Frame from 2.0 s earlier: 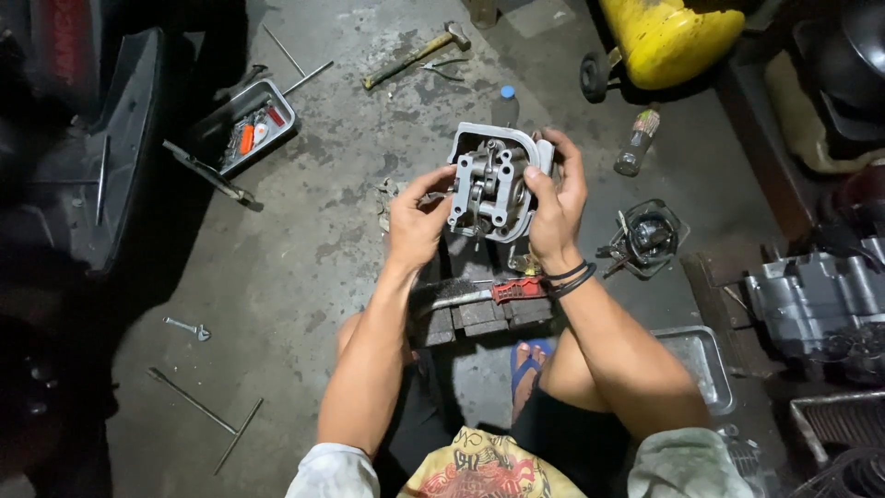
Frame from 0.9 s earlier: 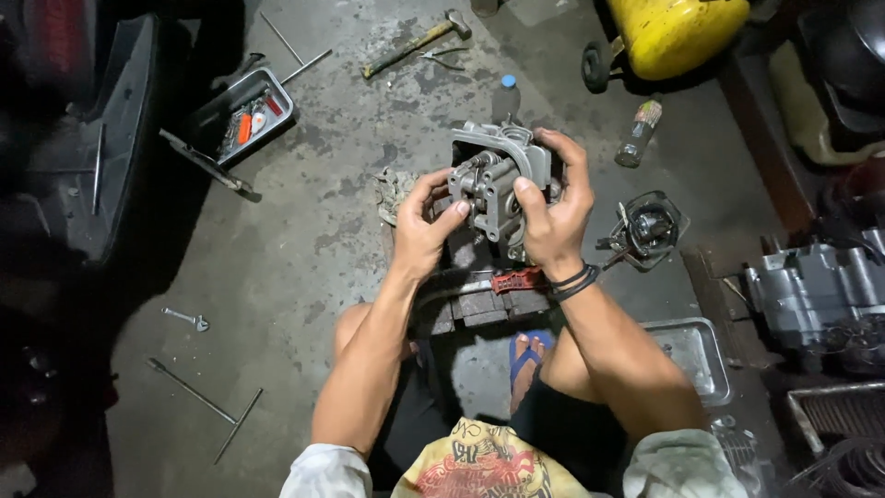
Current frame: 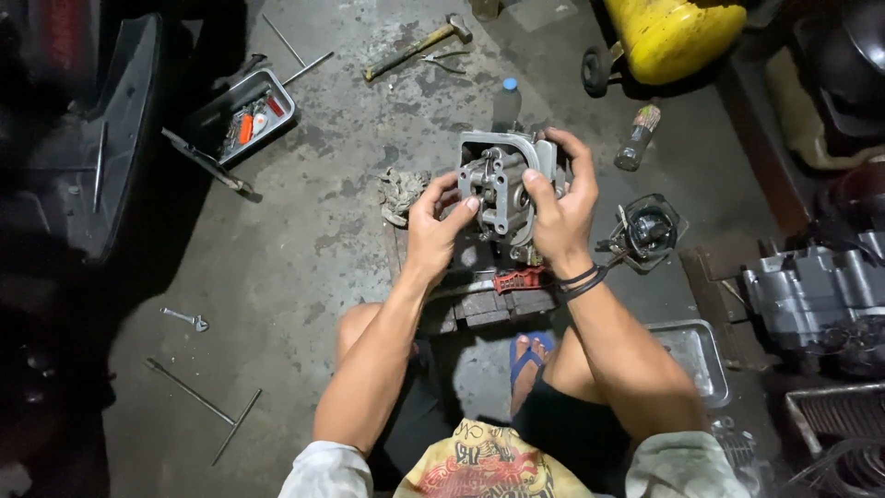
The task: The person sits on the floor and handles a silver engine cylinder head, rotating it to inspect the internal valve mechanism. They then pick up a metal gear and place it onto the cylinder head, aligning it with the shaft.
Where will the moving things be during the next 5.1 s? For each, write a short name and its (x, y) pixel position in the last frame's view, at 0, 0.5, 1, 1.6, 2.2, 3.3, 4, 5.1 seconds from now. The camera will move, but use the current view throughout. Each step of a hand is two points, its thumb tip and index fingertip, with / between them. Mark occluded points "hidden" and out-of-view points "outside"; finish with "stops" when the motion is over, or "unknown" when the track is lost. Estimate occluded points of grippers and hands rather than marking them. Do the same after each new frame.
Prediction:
left hand: (482, 202)/(470, 175) (480, 201)/(469, 176) (479, 200)/(471, 174) (471, 196)/(469, 175) (467, 193)/(466, 176) stops
right hand: (527, 170)/(550, 131) (525, 170)/(546, 134) (534, 166)/(552, 133) (556, 163)/(565, 137) (553, 166)/(560, 140) (550, 170)/(560, 136) stops

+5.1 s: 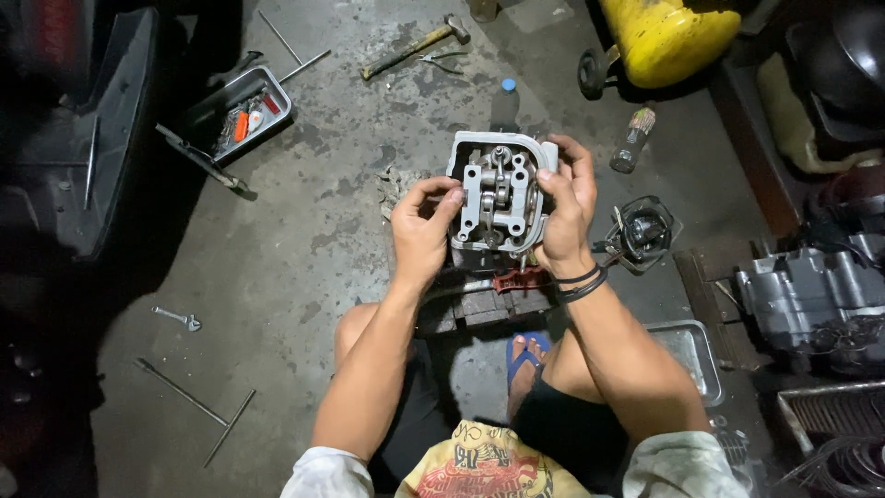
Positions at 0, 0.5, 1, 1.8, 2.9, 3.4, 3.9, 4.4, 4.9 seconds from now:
silver engine cylinder head: (498, 192) (505, 187) (499, 188) (484, 199) (486, 207) (492, 195) (491, 194) (495, 211) (499, 203)
left hand: (461, 194)/(456, 184) (469, 200)/(464, 186) (450, 186)/(431, 153) (496, 212)/(437, 166) (458, 186)/(444, 177) (453, 186)/(446, 173) (447, 188)/(443, 172) (456, 192)/(454, 174) (446, 188)/(440, 171)
right hand: (543, 171)/(555, 139) (554, 168)/(561, 140) (553, 168)/(556, 139) (491, 205)/(520, 131) (501, 174)/(508, 151) (516, 158)/(519, 141) (524, 152)/(518, 138) (530, 160)/(512, 148) (543, 152)/(522, 146)

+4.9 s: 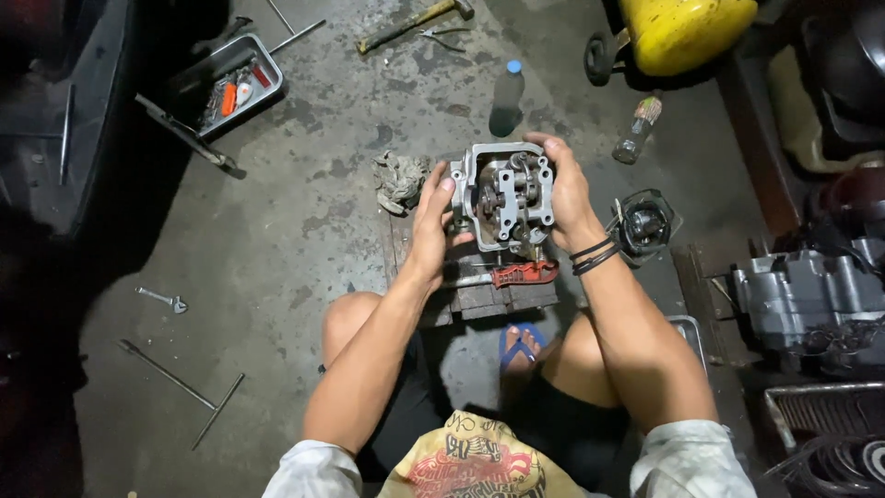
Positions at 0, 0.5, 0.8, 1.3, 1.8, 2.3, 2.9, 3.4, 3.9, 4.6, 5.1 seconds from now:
silver engine cylinder head: (505, 196) (505, 197) (499, 198) (497, 196) (495, 193) (493, 190) (491, 194) (483, 195) (476, 202) (474, 223) (483, 217)
left hand: (451, 180)/(443, 160) (448, 182)/(449, 159) (437, 183)/(447, 159) (440, 185)/(448, 164) (447, 191)/(446, 168) (447, 193)/(443, 168) (461, 198)/(444, 175) (465, 196)/(444, 174) (474, 206)/(436, 171) (472, 227)/(436, 194) (456, 206)/(420, 190)
right hand: (553, 145)/(530, 136) (549, 145)/(527, 139) (551, 144)/(526, 138) (553, 143)/(524, 149) (548, 143)/(517, 154) (545, 140)/(511, 155) (540, 137)/(508, 153) (531, 135)/(504, 151) (515, 139)/(496, 154) (483, 140)/(481, 139) (489, 150)/(483, 148)

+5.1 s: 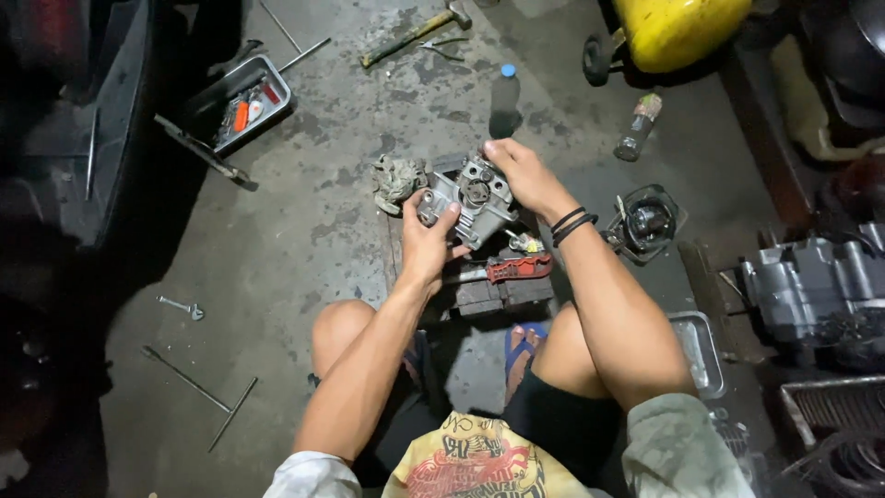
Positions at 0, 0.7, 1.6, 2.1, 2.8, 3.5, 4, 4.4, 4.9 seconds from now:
silver engine cylinder head: (469, 202) (472, 205) (477, 206) (478, 182) (472, 151) stops
left hand: (456, 202)/(423, 191) (455, 247)/(424, 181) (450, 247)/(439, 187) (471, 215)/(458, 161) (483, 205)/(469, 157) (585, 317)/(585, 304) (542, 328)/(546, 327) stops
right hand: (487, 149)/(482, 149) (481, 156)/(485, 150) (515, 136)/(509, 128) (484, 155)/(490, 146) (545, 156)/(554, 131) (660, 263)/(670, 248) (556, 240)/(560, 238) (563, 206)/(567, 209) (563, 220)/(565, 216)

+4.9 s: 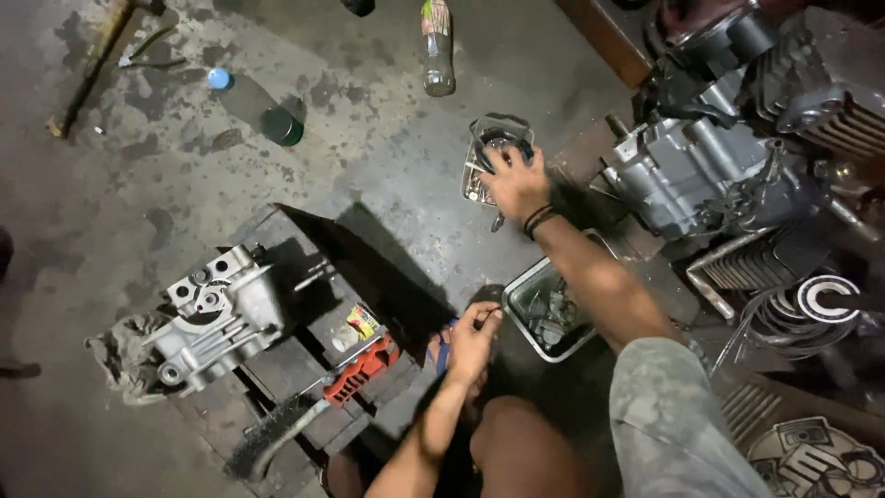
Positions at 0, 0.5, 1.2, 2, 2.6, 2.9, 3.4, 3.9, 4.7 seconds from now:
round toothed metal gear: hidden (479, 175) (394, 171) (399, 243) (357, 216) (357, 222) (354, 213) (351, 232) (356, 220)
left hand: (498, 312)/(499, 307) (489, 288)/(499, 280) (370, 173)/(365, 149) (391, 258)/(391, 244) (337, 237)/(342, 208) (336, 250)/(336, 215) (355, 260)/(318, 200) (333, 251)/(328, 223) (318, 237)/(339, 229)
right hand: (491, 188)/(493, 183) (495, 173)/(501, 173) (461, 157)/(455, 140) (431, 246)/(414, 211) (399, 226)/(383, 183) (389, 215)/(376, 191) (391, 206)/(382, 180) (385, 223)/(374, 216) (388, 200)/(372, 182)

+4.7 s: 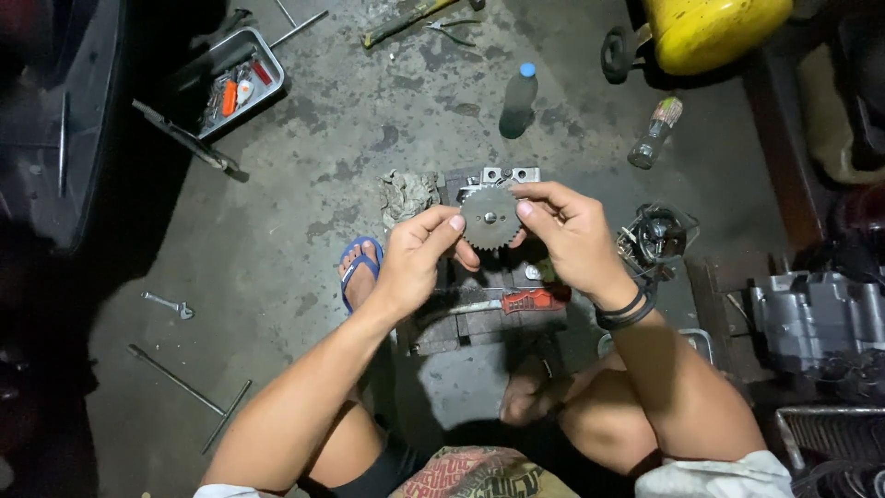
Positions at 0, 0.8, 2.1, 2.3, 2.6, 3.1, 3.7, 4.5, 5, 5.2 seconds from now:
silver engine cylinder head: (506, 185) (506, 185) (506, 207) (505, 206) (512, 228) (509, 230) (511, 233) (507, 233) stops
round toothed metal gear: (489, 217) (502, 218) (556, 140) (546, 150) (550, 150) (529, 176) (519, 201) (513, 213) stops
left hand: (454, 221)/(470, 220) (476, 232)/(467, 200) (502, 232)/(473, 180) (498, 239)/(473, 185) (496, 267)/(487, 205) (491, 266)/(479, 205) (494, 268)/(484, 207) (490, 272)/(483, 209) stops
right hand: (524, 208)/(513, 189) (528, 226)/(504, 200) (582, 141)/(585, 120) (571, 149)/(574, 130) (574, 150)/(576, 131) (554, 172)/(552, 152) (544, 194)/(535, 178) (532, 204)/(528, 190) stops

